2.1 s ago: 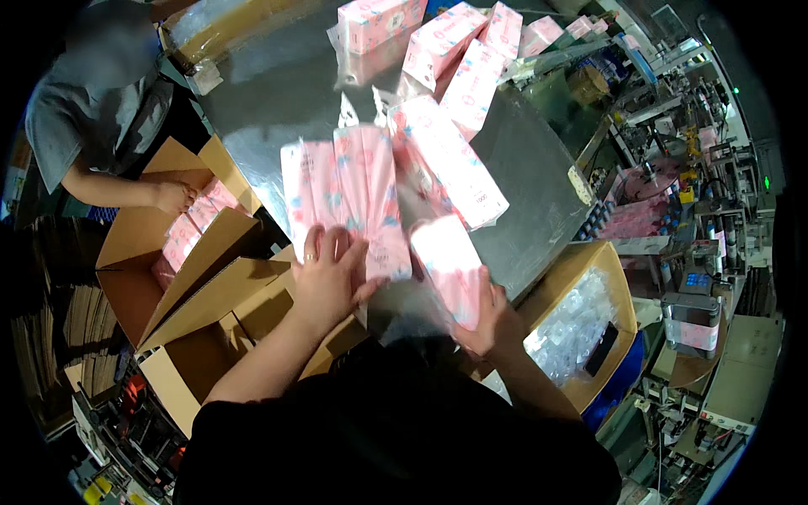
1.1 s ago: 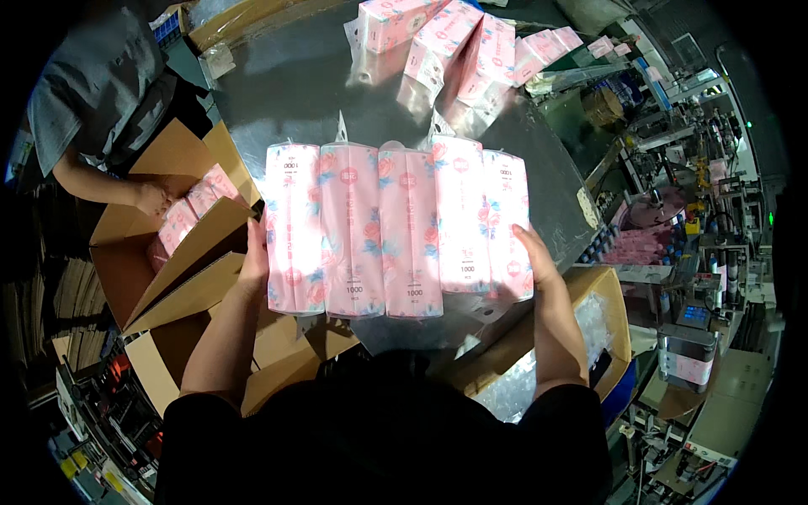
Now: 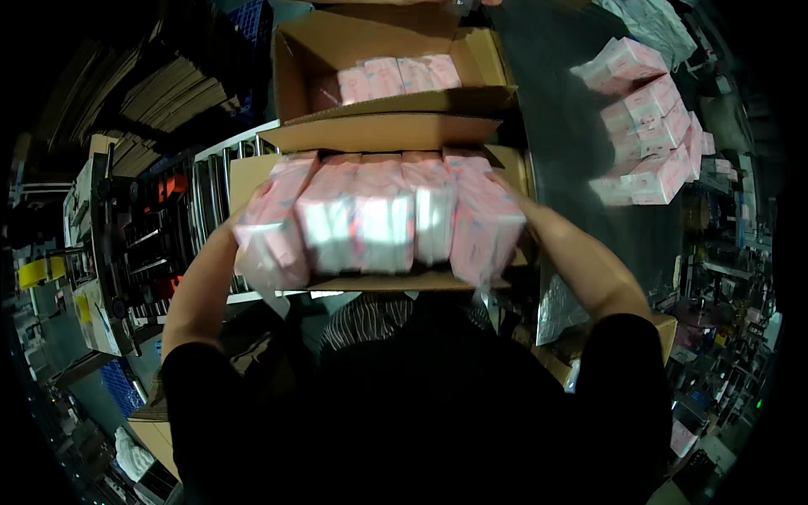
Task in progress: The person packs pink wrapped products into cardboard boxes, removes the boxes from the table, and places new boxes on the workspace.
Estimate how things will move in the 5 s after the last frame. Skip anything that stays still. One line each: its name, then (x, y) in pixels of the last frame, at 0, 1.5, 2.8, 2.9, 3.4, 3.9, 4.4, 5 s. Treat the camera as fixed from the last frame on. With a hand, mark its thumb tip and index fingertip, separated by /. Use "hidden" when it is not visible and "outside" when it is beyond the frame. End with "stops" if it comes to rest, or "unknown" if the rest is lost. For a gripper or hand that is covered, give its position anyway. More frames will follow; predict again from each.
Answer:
row of pink wrapped tissue packs: (379, 217) (392, 216) (444, 207) stops
row of pink wrapped tissue packs: hidden hidden (715, 166) (715, 166) (686, 133) (677, 146) (628, 176) (642, 186)
left hand: (274, 176)/(292, 177) (367, 293)/(361, 270) (714, 427)/(724, 410) (712, 339)/(714, 315) (528, 208)/(526, 204) (647, 119)/(638, 103) (573, 197)/(571, 145) (568, 282)/(607, 246)
right hand: (490, 183)/(475, 194) (426, 270)/(409, 256) (628, 237)/(639, 222) (662, 202)/(676, 191) (648, 98)/(653, 94) (659, 146)/(647, 141) (629, 131)/(642, 117) (643, 149)/(650, 137)

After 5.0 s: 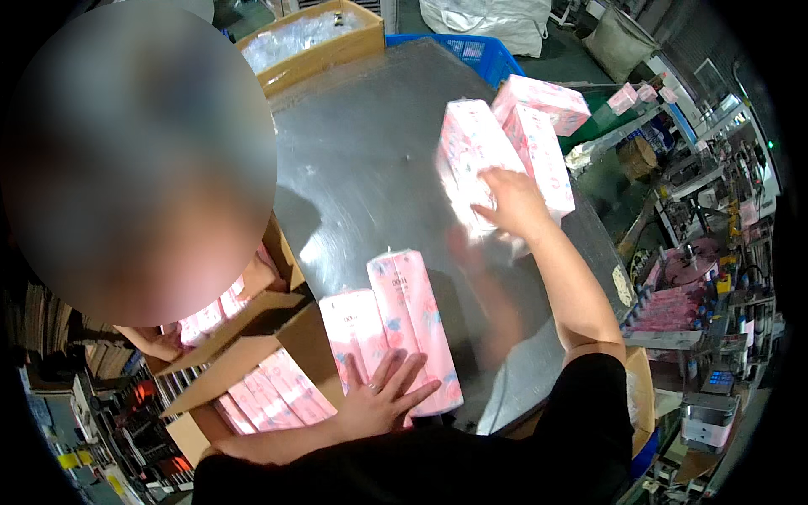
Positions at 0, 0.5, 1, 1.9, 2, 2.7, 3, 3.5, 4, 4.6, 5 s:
row of pink wrapped tissue packs: (391, 338) (382, 351) (408, 284) (434, 305) (436, 306) (450, 290) (451, 280) (447, 258) (280, 402) (165, 473) (162, 480)
left hand: (413, 426)/(436, 380) (420, 384)/(403, 325) (385, 370)/(372, 321) (438, 310)/(437, 243) (448, 321)/(445, 252) (332, 299)/(305, 258) (327, 256)/(313, 238) (310, 228)/(343, 230) (222, 310)/(266, 295) (187, 418)/(197, 406) (219, 467)/(198, 423)
right hand: (473, 206)/(481, 177) (493, 199)/(497, 151) (509, 172)/(525, 135) (518, 358)/(522, 304) (518, 353)/(520, 303) (528, 258)/(545, 217) (517, 328)/(514, 273) (542, 226)/(518, 220) (489, 241)/(471, 236) (272, 368)/(291, 362) (288, 402)/(293, 385)

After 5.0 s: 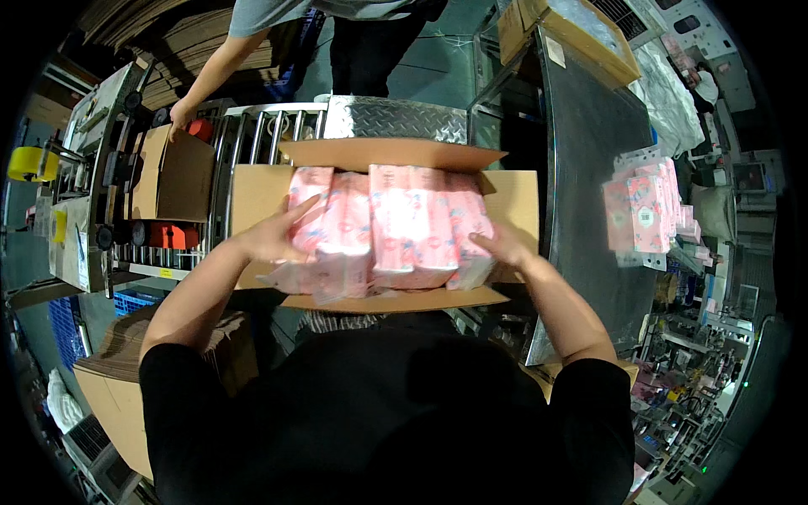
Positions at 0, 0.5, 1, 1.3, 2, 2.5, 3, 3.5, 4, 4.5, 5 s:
row of pink wrapped tissue packs: (389, 230) (375, 226) (393, 218) (412, 233) (412, 233) hidden hidden hidden hidden hidden hidden
brown cardboard box: (389, 230) (389, 230) (389, 230) (388, 221) (391, 224) (378, 216) (204, 165) (121, 212) (105, 299) (105, 299) hidden
brown folding cardboard box: (114, 410) (114, 410) (114, 410) (114, 410) (114, 410) (114, 410) (114, 410) (114, 410) (131, 479) (150, 502) hidden
left hand: (319, 263)/(324, 197) (332, 287)/(366, 260) (338, 271)/(338, 225) (255, 210)/(233, 213) (329, 219)/(274, 202) (310, 192)/(288, 193) (203, 151)/(188, 140) (223, 233)/(193, 204) (153, 377)/(139, 377) (158, 435)/(145, 429) unknown
right hand: (471, 236)/(469, 226) (464, 282)/(441, 246) (447, 266)/(419, 241) (526, 197)/(535, 180) (452, 187)/(455, 155) (478, 214)/(469, 211) (300, 148)/(315, 139) (277, 150)/(285, 152) (374, 225)/(375, 215) (406, 238)/(406, 229) (229, 314)/(154, 240)

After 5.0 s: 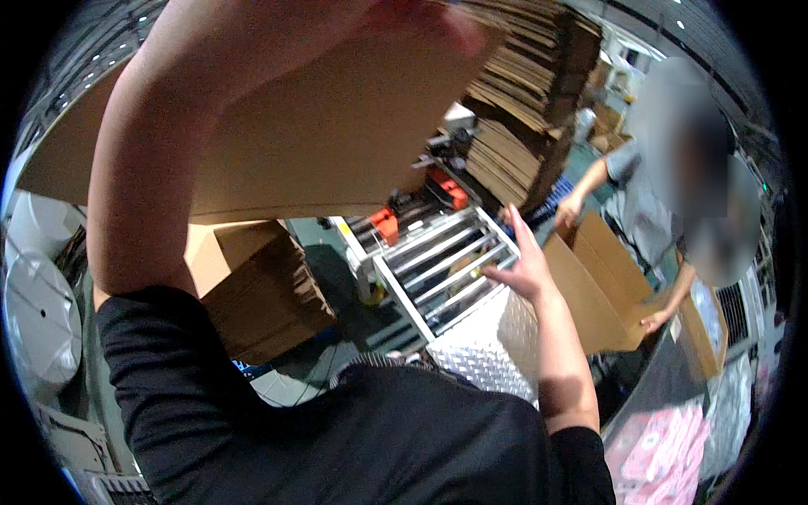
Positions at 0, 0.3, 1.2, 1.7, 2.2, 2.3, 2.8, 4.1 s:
brown folding cardboard box: (290, 126) (367, 130) (515, 324) (553, 333) (570, 352) (550, 357) (505, 299) (546, 375)
left hand: (404, 34)/(404, 9) (458, 23)/outside (488, 259)/(469, 249) (503, 320)/(498, 301) (513, 341)/(542, 314) (510, 349)/(536, 320) (458, 222)/(453, 236) (469, 310)/(477, 291)
right hand: (485, 274)/(515, 208) (494, 304)/(547, 243) (550, 395)/(565, 381) (535, 391)/(537, 400) (595, 347)/(606, 334) (566, 377)/(578, 363) (531, 368)/(533, 365) (565, 466)/(576, 461)

